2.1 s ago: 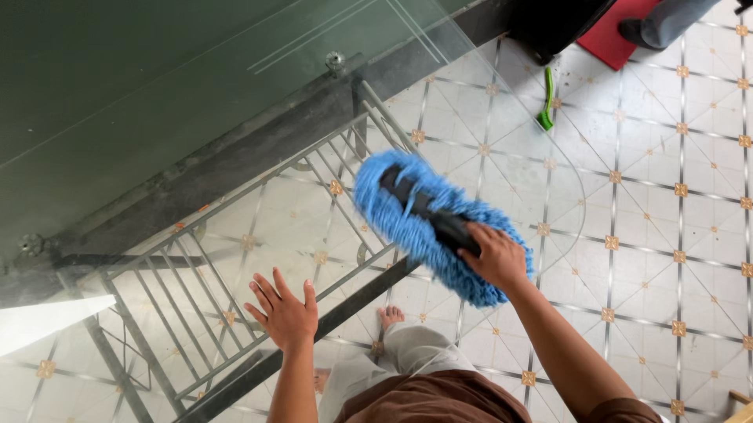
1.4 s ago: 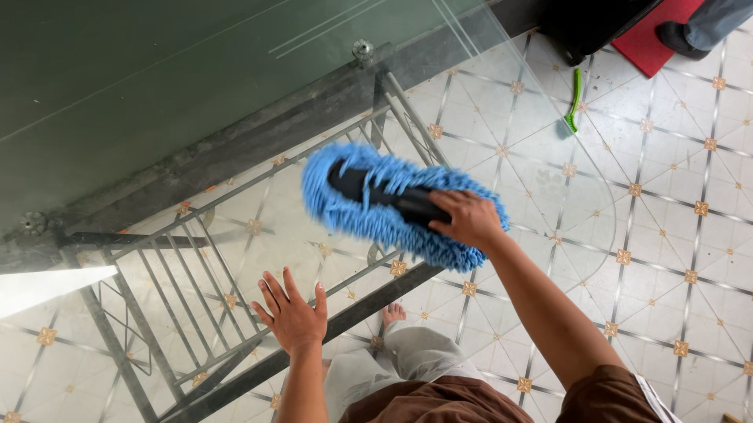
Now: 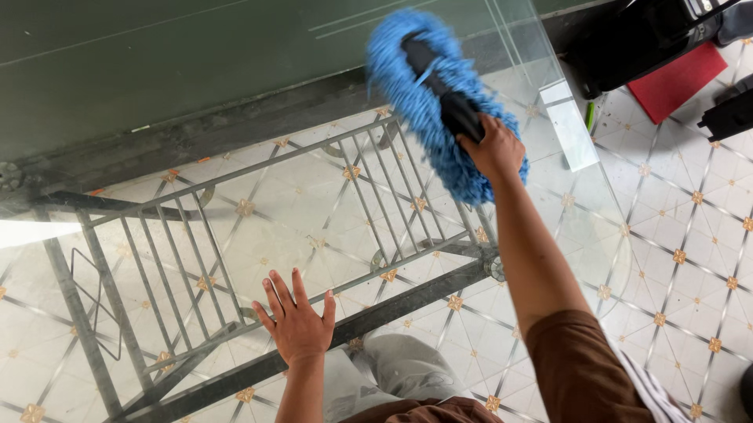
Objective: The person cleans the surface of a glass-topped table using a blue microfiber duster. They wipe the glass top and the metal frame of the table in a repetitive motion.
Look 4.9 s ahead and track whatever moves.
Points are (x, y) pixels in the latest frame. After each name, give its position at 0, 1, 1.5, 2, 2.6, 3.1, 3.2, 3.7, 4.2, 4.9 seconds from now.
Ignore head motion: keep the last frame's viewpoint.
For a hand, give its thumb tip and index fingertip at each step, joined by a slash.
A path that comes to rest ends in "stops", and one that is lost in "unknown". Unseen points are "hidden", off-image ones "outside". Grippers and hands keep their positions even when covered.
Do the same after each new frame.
blue microfiber duster with black handle: (447, 103) (417, 120) (411, 90) (378, 138) (410, 174) (230, 263) (230, 261) (76, 285) (175, 152) (86, 322)
left hand: (328, 294)/(293, 270) (330, 292)/(294, 268) (327, 293)/(290, 270) (322, 291)/(285, 269) (318, 302)/(292, 270) (274, 282)/(236, 265) (274, 283)/(237, 262) (131, 302)/(83, 291) (186, 193)/(162, 161) (117, 356)/(76, 338)
right hand: (461, 138)/(481, 118) (447, 152)/(458, 123) (423, 133)/(444, 113) (387, 187)/(407, 157) (405, 210)/(430, 198) (309, 272)/(313, 252) (331, 253)/(344, 231) (331, 260)/(352, 228) (329, 267)/(348, 236) (326, 266)/(345, 235)

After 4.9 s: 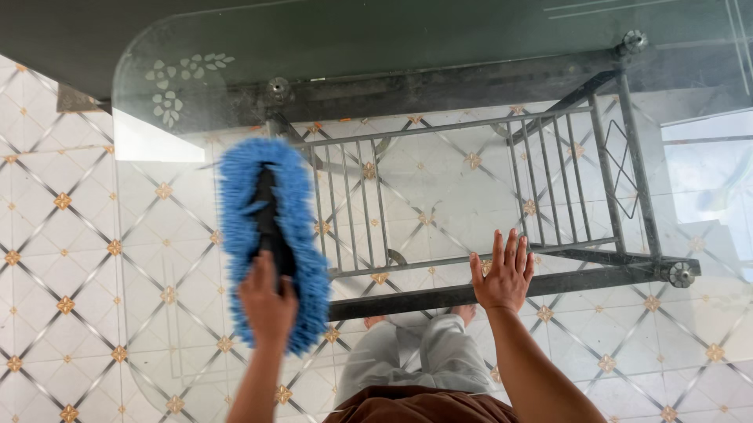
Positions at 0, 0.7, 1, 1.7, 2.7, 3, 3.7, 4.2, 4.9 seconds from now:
blue microfiber duster with black handle: (272, 241) (179, 316) (215, 356) (638, 234) (617, 268) outside (752, 173) (731, 129) (637, 101)
left hand: (284, 277)/(264, 251) (201, 341)/(170, 325) (243, 382)/(208, 364) (459, 293)/(443, 267) (439, 267)/(411, 244) (436, 270)/(409, 243) (447, 279)/(419, 251) (451, 284)/(423, 254) (452, 285)/(424, 255)
right hand: (474, 255)/(500, 231) (476, 250)/(501, 228) (460, 256)/(487, 229) (640, 281)/(673, 241) (631, 310)/(648, 277) outside (712, 186)/outside (696, 147)/(742, 148) (645, 152)/(676, 114)

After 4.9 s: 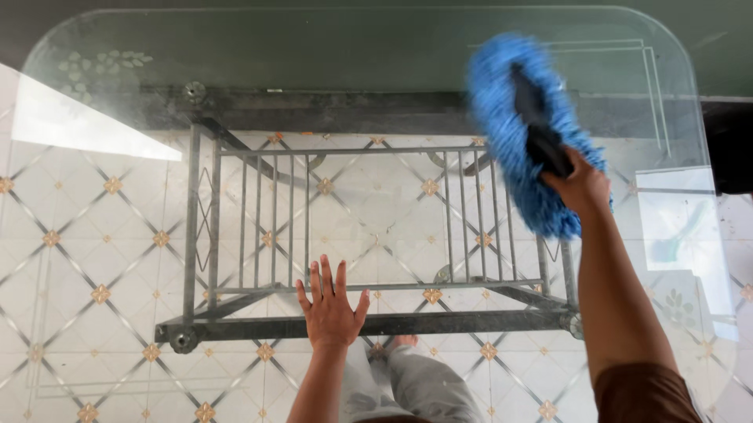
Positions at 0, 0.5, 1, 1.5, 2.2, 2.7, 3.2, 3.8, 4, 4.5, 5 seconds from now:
blue microfiber duster with black handle: (537, 133) (505, 154) (412, 193) (423, 161) (281, 144) (188, 136) (151, 171) (191, 200) (164, 261) (101, 363) (266, 270)
left hand: (365, 291)/(341, 261) (367, 293)/(344, 262) (366, 291)/(343, 262) (248, 279)/(213, 255) (253, 290)/(211, 262) (265, 289)/(224, 262) (265, 294)/(222, 261) (246, 300)/(206, 268) (218, 323)/(190, 288) (134, 378)/(101, 365) (293, 292)/(266, 269)
right hand: (543, 178)/(567, 146) (515, 192)/(538, 165) (437, 225)/(446, 195) (424, 199)/(446, 180) (307, 170)/(317, 145) (221, 158)/(225, 128) (188, 194)/(191, 165) (211, 238)/(227, 209) (206, 289)/(202, 258) (334, 279)/(332, 261) (349, 297)/(360, 276)

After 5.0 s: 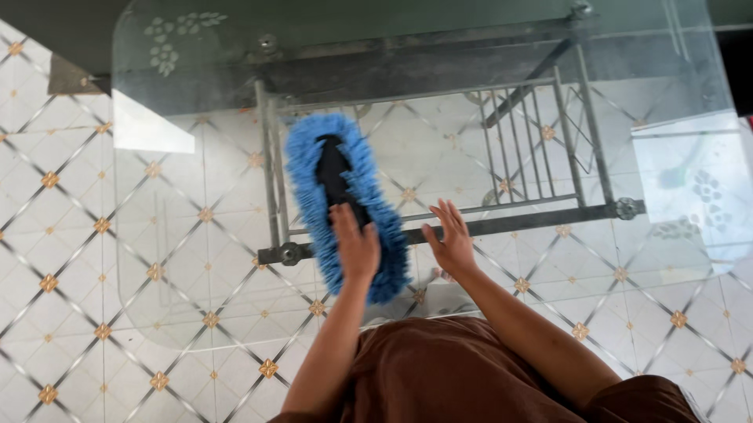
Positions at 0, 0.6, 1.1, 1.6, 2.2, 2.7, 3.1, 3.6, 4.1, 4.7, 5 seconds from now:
blue microfiber duster with black handle: (344, 206) (551, 187) (439, 213) (634, 199) (561, 208) (576, 150) (577, 186) (488, 91) (645, 73) (469, 116) (591, 40)
left hand: (370, 225)/(343, 205) (399, 202)/(387, 188) (386, 188)/(358, 171) (399, 196)/(370, 175) (407, 195)/(380, 171) stops
right hand: (425, 228)/(433, 209) (552, 202)/(567, 185) (453, 235)/(456, 207) (613, 219)/(648, 205) (561, 241)/(584, 215) (570, 181)/(594, 157) (586, 220)/(604, 194) (499, 127)/(506, 93) (626, 99)/(664, 80) (493, 145)/(503, 113) (577, 69)/(613, 50)

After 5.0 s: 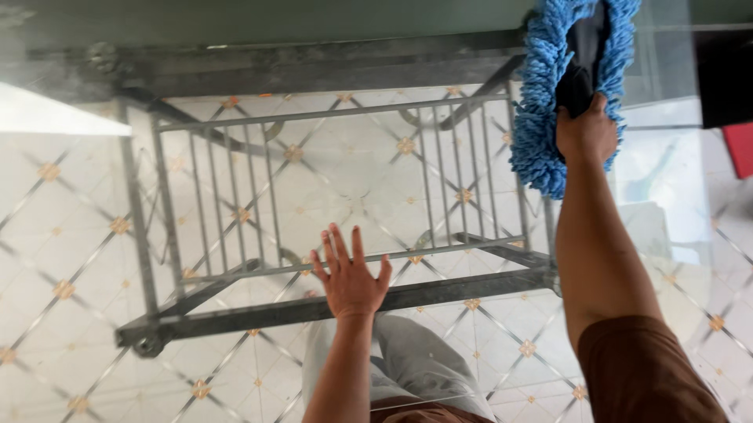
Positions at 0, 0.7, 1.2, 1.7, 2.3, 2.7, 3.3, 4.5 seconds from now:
blue microfiber duster with black handle: (574, 82) (508, 181) (301, 176) (301, 67) (272, 104) (168, 119) (181, 281) (159, 235)
left hand: (384, 257)/(354, 228) (257, 248)/(228, 233) (164, 278)/(121, 263) (205, 276)/(164, 264) (245, 264)/(191, 248) (254, 272)/(198, 252) (226, 293)/(207, 290) (181, 271)/(151, 245)
right hand: (559, 111)/(596, 94) (504, 217)/(531, 196) (332, 208)/(337, 172) (308, 99)/(329, 67) (289, 137)/(303, 100) (200, 148)/(196, 109) (251, 299)/(238, 274) (336, 257)/(353, 229)

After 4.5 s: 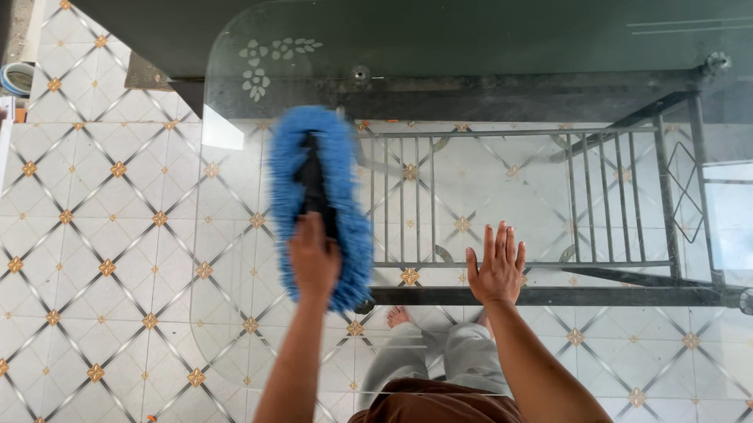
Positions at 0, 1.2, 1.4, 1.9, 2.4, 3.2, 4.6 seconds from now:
blue microfiber duster with black handle: (319, 206) (222, 316) (269, 313) (499, 265) (381, 199) (549, 183) (682, 97)
left hand: (329, 241)/(313, 213) (240, 334)/(210, 320) (289, 338)/(263, 321) (495, 304)/(496, 269) (393, 226)/(376, 201) (533, 218)/(540, 184) (665, 133)/(674, 97)
right hand: (470, 250)/(490, 225) (489, 256)/(495, 233) (552, 261)/(564, 238) (617, 261)/(637, 238) (641, 262)/(658, 238) outside outside

